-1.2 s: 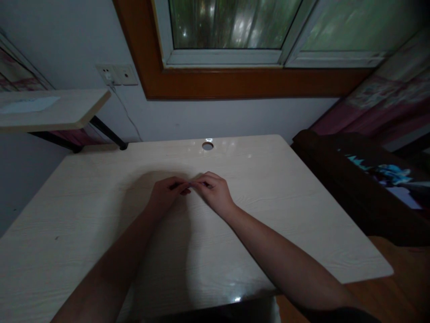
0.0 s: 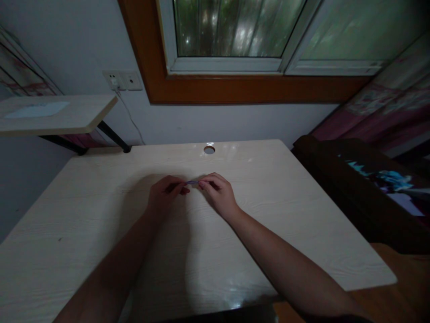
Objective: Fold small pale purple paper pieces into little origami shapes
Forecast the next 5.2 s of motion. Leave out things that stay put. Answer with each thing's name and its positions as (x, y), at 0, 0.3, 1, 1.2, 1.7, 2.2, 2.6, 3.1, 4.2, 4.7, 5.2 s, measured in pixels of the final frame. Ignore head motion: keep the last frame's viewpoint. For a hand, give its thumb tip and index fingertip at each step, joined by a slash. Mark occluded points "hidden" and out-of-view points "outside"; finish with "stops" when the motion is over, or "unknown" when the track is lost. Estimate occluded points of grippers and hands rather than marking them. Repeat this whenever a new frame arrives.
left hand: (184, 184)/(183, 184) (185, 188)/(188, 187) (187, 186)/(186, 183) (189, 189)/(189, 184) (188, 188)/(185, 185) (188, 186)/(189, 183) (190, 188)/(192, 195) (189, 188)/(190, 194) (182, 180)/(184, 186) (188, 185)/(190, 192) (186, 183)/(188, 190)
right hand: (201, 183)/(199, 185) (200, 183)/(196, 184) (196, 189)/(197, 182) (193, 190)/(193, 186) (195, 187)/(194, 189) (197, 186)/(196, 189) (195, 187)/(195, 190) (192, 188)/(191, 190) (200, 182)/(199, 186) (193, 187)/(191, 189) (194, 187)/(192, 190)

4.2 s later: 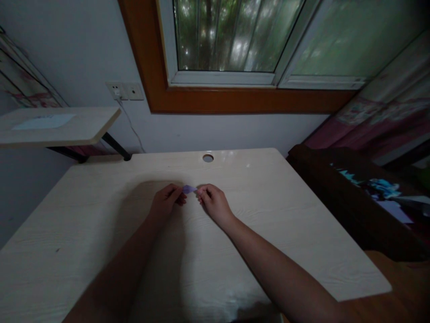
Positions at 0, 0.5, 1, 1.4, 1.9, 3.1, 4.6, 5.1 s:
small pale purple folded paper: (189, 189) (190, 194) (190, 195) (192, 196) (191, 197) (195, 205) stops
left hand: (182, 189)/(184, 195) (188, 195)/(189, 201) (185, 192)/(188, 199) (192, 197)/(191, 198) (189, 196)/(190, 199) (188, 201)/(189, 204) (192, 206)/(191, 210) (194, 207)/(192, 211)
right hand: (199, 191)/(199, 195) (192, 196)/(190, 198) (193, 196)/(192, 199) (192, 198)/(191, 201) (193, 198)/(192, 200) (200, 208)/(199, 212) (196, 212)/(194, 214) (196, 213)/(194, 216)

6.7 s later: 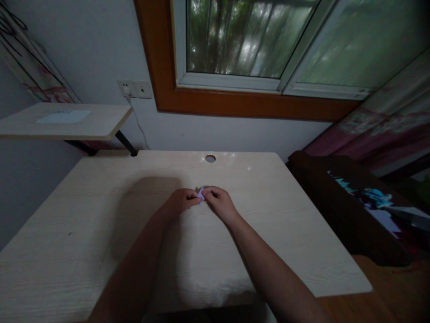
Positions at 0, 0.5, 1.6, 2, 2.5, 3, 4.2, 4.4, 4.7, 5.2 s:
left hand: (201, 200)/(199, 205) (199, 202)/(197, 207) (199, 201)/(198, 207) (198, 202)/(197, 206) (199, 199)/(200, 204) (200, 199)/(201, 192) (196, 195)/(195, 187) (196, 195)/(196, 188) (197, 196)/(197, 189) (200, 198)/(199, 195)
right hand: (204, 192)/(200, 194) (203, 193)/(201, 195) (206, 190)/(204, 192) (210, 186)/(209, 198) (211, 185)/(208, 197) (209, 186)/(206, 197) (203, 195)/(203, 188) (203, 196)/(203, 187) (204, 197)/(202, 193) (204, 194)/(204, 193)

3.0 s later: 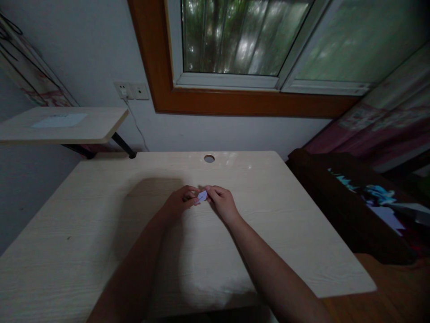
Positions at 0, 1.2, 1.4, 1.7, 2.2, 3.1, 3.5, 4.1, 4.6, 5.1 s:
right hand: (208, 187)/(205, 198) (202, 196)/(202, 188) (202, 197)/(202, 188) (202, 198)/(201, 194) (203, 195)/(203, 194) stops

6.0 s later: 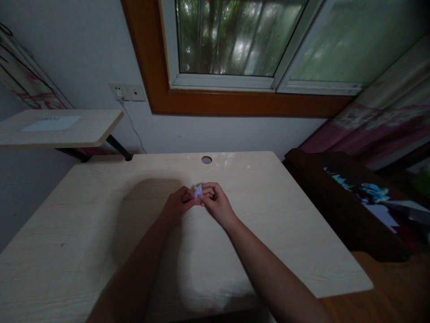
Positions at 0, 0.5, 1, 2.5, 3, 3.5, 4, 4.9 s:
right hand: (201, 196)/(204, 188) (202, 195)/(204, 189) (201, 196)/(203, 193) (202, 196)/(201, 198) (201, 196)/(204, 193) (202, 195)/(203, 191) (200, 197)/(203, 192) (202, 194)/(205, 186)

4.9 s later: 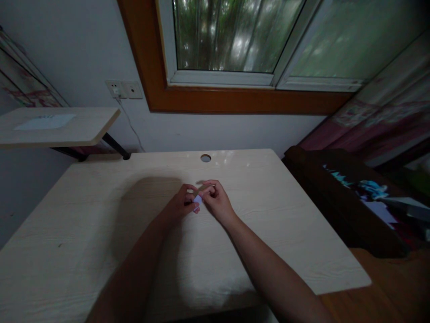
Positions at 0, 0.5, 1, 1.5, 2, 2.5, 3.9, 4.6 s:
left hand: (200, 205)/(196, 193) (200, 204)/(196, 192) (197, 200)/(195, 188) (198, 201)/(195, 187) (198, 202)/(194, 184) (199, 205)/(195, 184) (199, 204)/(195, 185) (200, 205)/(198, 186)

